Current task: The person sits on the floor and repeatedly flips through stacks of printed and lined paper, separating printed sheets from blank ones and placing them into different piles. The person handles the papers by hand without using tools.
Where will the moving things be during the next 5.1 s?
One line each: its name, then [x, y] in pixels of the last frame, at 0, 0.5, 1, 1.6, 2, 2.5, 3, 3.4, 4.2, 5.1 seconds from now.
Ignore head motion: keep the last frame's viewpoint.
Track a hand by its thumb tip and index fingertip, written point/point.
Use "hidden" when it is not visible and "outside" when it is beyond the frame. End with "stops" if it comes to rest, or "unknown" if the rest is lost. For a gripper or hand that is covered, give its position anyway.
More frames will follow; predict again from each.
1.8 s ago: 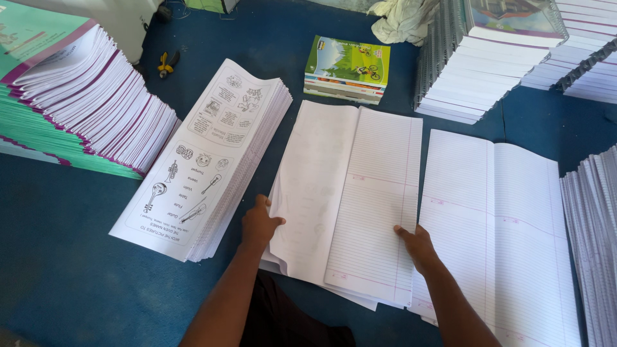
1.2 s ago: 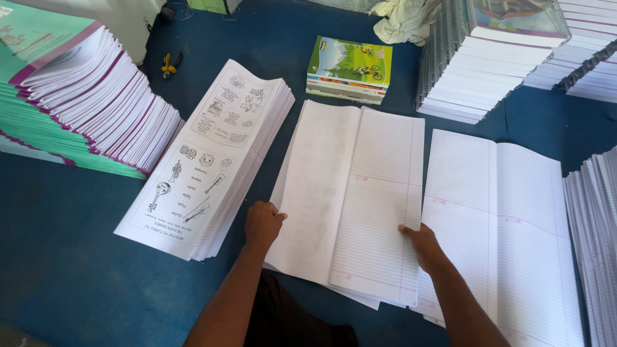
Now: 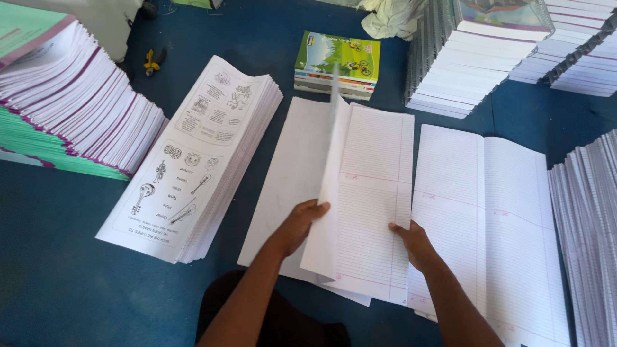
white sheet printed with instrument drawings: [330, 178] [389, 186] [392, 191] [378, 194] [377, 193] [375, 191] [376, 191] [378, 195] [385, 164] [403, 174]
folded bundle of lined paper: [375, 198] [398, 205] [405, 205] hidden hidden hidden hidden hidden hidden hidden
left hand: [329, 204]/[337, 210] [377, 221]/[381, 228] [396, 250]/[380, 252] [355, 227]/[353, 230] [329, 231]/[324, 225] [347, 235]/[348, 231] [348, 235]/[349, 231] [345, 235]/[346, 234] [355, 146]/[358, 145] [357, 172]/[362, 164]
right hand: [391, 224]/[396, 224] [398, 221]/[396, 225] [406, 214]/[401, 220] [394, 228]/[392, 228] [393, 227]/[393, 228] [392, 226]/[392, 227] [405, 216]/[401, 226] [397, 225]/[397, 222] [409, 210]/[408, 197] [436, 183]/[440, 169]

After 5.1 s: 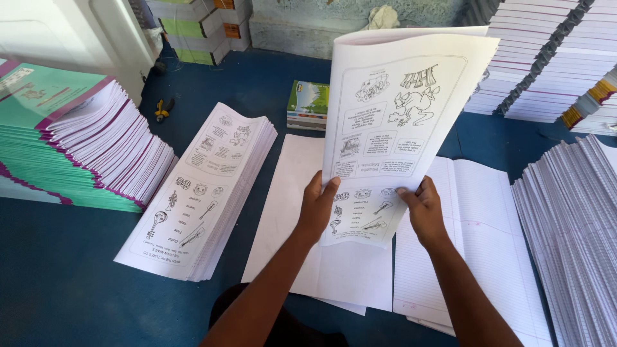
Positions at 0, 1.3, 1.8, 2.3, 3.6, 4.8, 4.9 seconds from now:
white sheet printed with instrument drawings: [374, 181] [371, 178] [364, 176] [304, 125] [205, 178] [202, 176] [199, 176]
left hand: [337, 180]/[341, 175] [325, 203]/[326, 201] [322, 200]/[324, 202] [254, 150]/[254, 158] [161, 189]/[159, 191] [186, 191]/[169, 171] [204, 189]/[191, 169]
right hand: [401, 188]/[404, 177] [392, 199]/[392, 186] [387, 209]/[388, 204] [317, 179]/[319, 166] [203, 207]/[212, 202] [237, 203]/[256, 194] [260, 205]/[275, 196]

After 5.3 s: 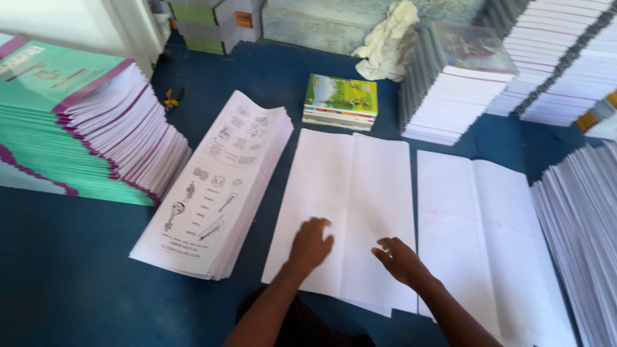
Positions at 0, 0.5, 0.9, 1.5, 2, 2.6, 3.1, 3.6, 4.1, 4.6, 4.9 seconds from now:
left hand: [332, 237]/[329, 225] [350, 287]/[353, 279] [357, 291]/[352, 283] [358, 289]/[353, 280] [374, 293]/[363, 285] [433, 275]/[427, 287] [436, 283]/[428, 283] [434, 284]/[421, 282] stops
right hand: [375, 250]/[380, 244] [438, 307]/[441, 293] [435, 326]/[443, 294] [439, 318]/[444, 308] [447, 308]/[453, 310] [458, 304]/[465, 310] [460, 302]/[461, 299] [554, 269]/[568, 257] [607, 243]/outside [592, 240]/[616, 232] [594, 239]/[616, 232]

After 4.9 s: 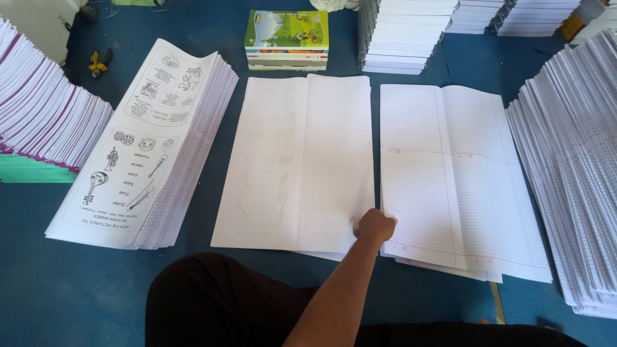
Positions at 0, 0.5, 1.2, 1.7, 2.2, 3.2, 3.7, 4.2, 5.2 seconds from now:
large lined sheet with pink margins: [415, 166] [416, 166] [400, 166] [372, 161] [370, 164] [372, 164] [381, 161] [386, 162] [442, 164]
folded bundle of lined paper: hidden hidden [615, 133] [469, 163] [453, 170] [454, 174] [453, 176] [458, 174] [484, 191]
left hand: [395, 221]/[384, 223] [394, 219]/[384, 217] [364, 203]/[359, 206] [339, 199]/[331, 207] [339, 203]/[328, 210] [341, 205]/[332, 212] [371, 194]/[370, 201] [378, 196]/[376, 202] [449, 219]/[444, 226]
right hand: [556, 147]/[582, 136] [560, 143]/[582, 133] [584, 118]/[603, 108] [496, 166]/[504, 159] [477, 175]/[485, 171] [474, 178]/[485, 177] [474, 188]/[491, 180] [478, 184]/[487, 172] [485, 176]/[481, 178]

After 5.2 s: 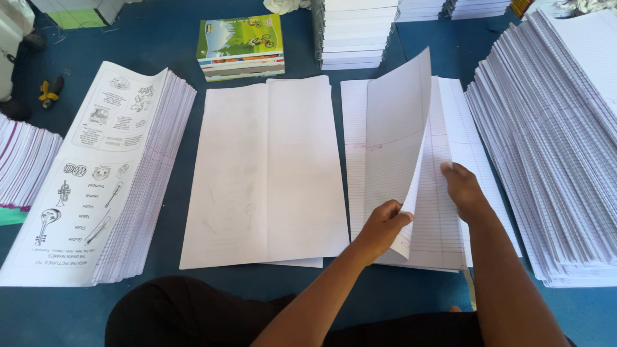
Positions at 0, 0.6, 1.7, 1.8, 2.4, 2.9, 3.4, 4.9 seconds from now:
large lined sheet with pink margins: [398, 159] [406, 169] [400, 168] [400, 168] [393, 176] [383, 161] [334, 163] [304, 171]
left hand: [412, 214]/[409, 220] [416, 213]/[415, 223] [367, 214]/[368, 211] [365, 214]/[368, 212] [356, 225]/[356, 227] [282, 215]/[276, 214] [182, 228]/[183, 229] [196, 239]/[186, 241]
right hand: [444, 164]/[443, 167] [434, 182]/[444, 177] [427, 185]/[444, 177] [425, 182]/[441, 175] [416, 192]/[423, 189] [407, 175]/[412, 169] [356, 180]/[360, 175] [325, 191]/[329, 185]

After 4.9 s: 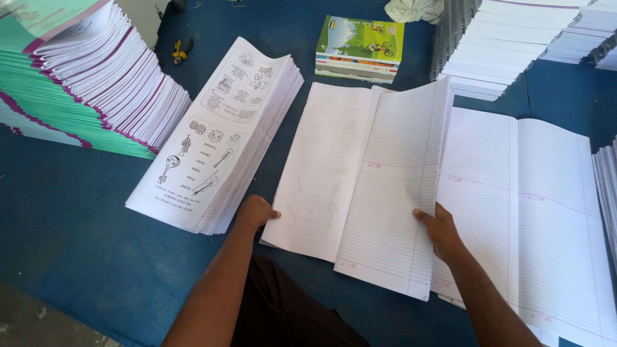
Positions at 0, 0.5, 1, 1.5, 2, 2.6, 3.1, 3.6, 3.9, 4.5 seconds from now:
large lined sheet with pink margins: [398, 185] [399, 185] [396, 184] [396, 184] [398, 178] [394, 175] [394, 175] [394, 177] [395, 178] [409, 178]
white sheet printed with instrument drawings: [323, 169] [323, 168] [322, 167] [321, 165] [324, 167] [321, 168] [321, 167] [322, 168] [325, 164] [376, 150]
left hand: [279, 216]/[268, 214] [280, 212]/[271, 213] [276, 208]/[268, 207] [279, 201]/[273, 206] [280, 202]/[272, 206] [281, 204]/[272, 205] [282, 203]/[276, 207] [284, 203]/[278, 207] [293, 196]/[290, 204] [356, 193]/[352, 199]
right hand: [417, 212]/[419, 206] [416, 213]/[420, 207] [415, 212]/[419, 206] [415, 211]/[419, 205] [418, 202]/[424, 197] [414, 193]/[419, 189] [413, 194]/[418, 191] stops

